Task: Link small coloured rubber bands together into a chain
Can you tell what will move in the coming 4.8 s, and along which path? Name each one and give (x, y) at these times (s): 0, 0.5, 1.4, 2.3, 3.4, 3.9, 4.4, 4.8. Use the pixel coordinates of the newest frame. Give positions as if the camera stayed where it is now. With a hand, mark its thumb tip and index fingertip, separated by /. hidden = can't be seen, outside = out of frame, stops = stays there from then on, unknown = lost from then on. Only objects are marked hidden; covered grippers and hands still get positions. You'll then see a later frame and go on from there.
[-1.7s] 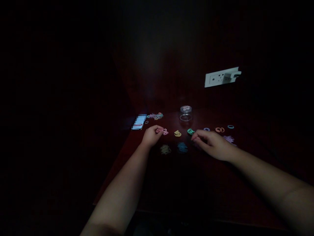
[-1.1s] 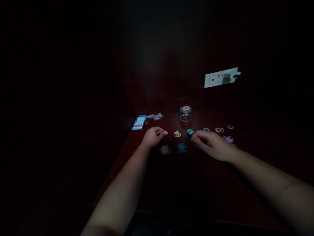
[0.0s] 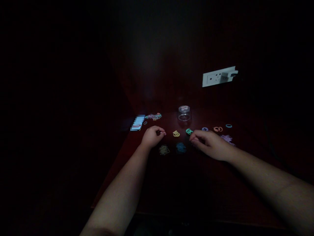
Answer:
small bunch of rubber bands: (151, 117) (151, 117) hidden (156, 126) (155, 128) stops
left hand: (165, 133)/(165, 132) (157, 128)/(158, 127) (152, 117)/(153, 114) (154, 125)/(155, 123) (150, 123)/(149, 121) (152, 125)/(152, 122) (155, 132)/(155, 133) (152, 126)/(152, 127)

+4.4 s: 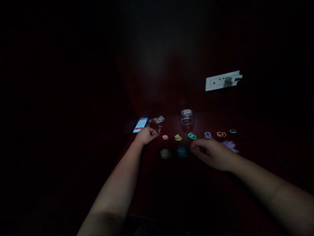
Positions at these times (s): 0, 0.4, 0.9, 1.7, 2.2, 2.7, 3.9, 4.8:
purple rubber band: hidden (154, 130) (186, 136) (192, 145) (190, 145) (190, 145) (190, 146) (193, 141)
left hand: (157, 136)/(157, 136) (154, 129)/(154, 130) (183, 137)/(184, 136) (190, 148)/(191, 146) (188, 147)/(188, 147) (186, 148)/(186, 148) (186, 148)/(185, 148) (180, 145)/(180, 146)
right hand: (192, 151)/(193, 155) (193, 151)/(195, 155) (193, 145)/(191, 142) (193, 146)/(195, 149) (193, 146)/(195, 149) (194, 145)/(195, 148) (194, 146)/(196, 149) (198, 141)/(200, 144)

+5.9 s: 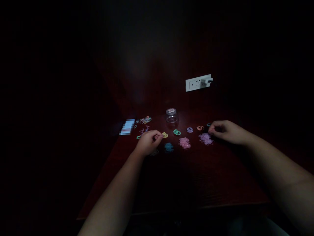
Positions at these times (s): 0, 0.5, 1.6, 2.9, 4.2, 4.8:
purple rubber band: hidden hidden (143, 133) (175, 137) (178, 137) (178, 138)
left hand: (162, 137)/(162, 139) (142, 132)/(146, 131) (142, 133)/(143, 134) (173, 135)/(174, 139) (176, 139)/(175, 139) (174, 139)/(174, 140)
right hand: (207, 133)/(211, 134) (209, 132)/(210, 132) (207, 126)/(210, 129) (178, 138)/(177, 140) (181, 138)/(182, 140) (182, 137)/(183, 140)

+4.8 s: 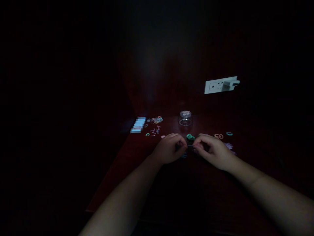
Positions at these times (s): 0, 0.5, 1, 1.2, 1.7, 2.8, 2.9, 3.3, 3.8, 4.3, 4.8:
purple rubber band: (190, 146) (190, 147) (191, 147) (191, 147) (191, 149) (191, 148) (191, 148) (191, 148) (191, 148) (194, 143) (221, 144)
left hand: (186, 147)/(185, 147) (186, 148)/(185, 148) (187, 148)/(186, 149) (188, 148)/(187, 149) (188, 150)/(188, 150) (187, 149)/(187, 149) (186, 149)/(186, 149) (186, 149)/(186, 149) (185, 149)/(185, 149) (178, 146)/(179, 146) (167, 139)/(167, 140)
right hand: (195, 146)/(196, 150) (194, 146)/(196, 150) (194, 145)/(196, 150) (194, 147)/(193, 148) (193, 149)/(195, 152) (194, 148)/(196, 152) (194, 148)/(197, 153) (194, 149)/(197, 153) (194, 149)/(197, 153) (201, 144)/(202, 147) (226, 144)/(225, 146)

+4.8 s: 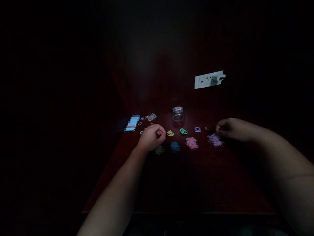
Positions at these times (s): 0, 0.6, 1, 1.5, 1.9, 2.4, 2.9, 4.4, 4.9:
purple rubber band: hidden hidden hidden (146, 133) (157, 128) (189, 137) stops
left hand: (163, 134)/(164, 135) (158, 132)/(158, 132) (143, 133)/(143, 134) (145, 135)/(146, 135) (154, 129)/(154, 130) (187, 139)/(187, 138) (186, 139)/(186, 137) (187, 139)/(186, 140) (187, 139)/(187, 140)
right hand: (218, 133)/(217, 136) (219, 128)/(219, 131) (213, 122)/(213, 124) (210, 123)/(210, 125) (201, 130)/(201, 133) (191, 139)/(191, 140) (193, 137)/(193, 139) (194, 139)/(193, 138) (194, 138)/(194, 141)

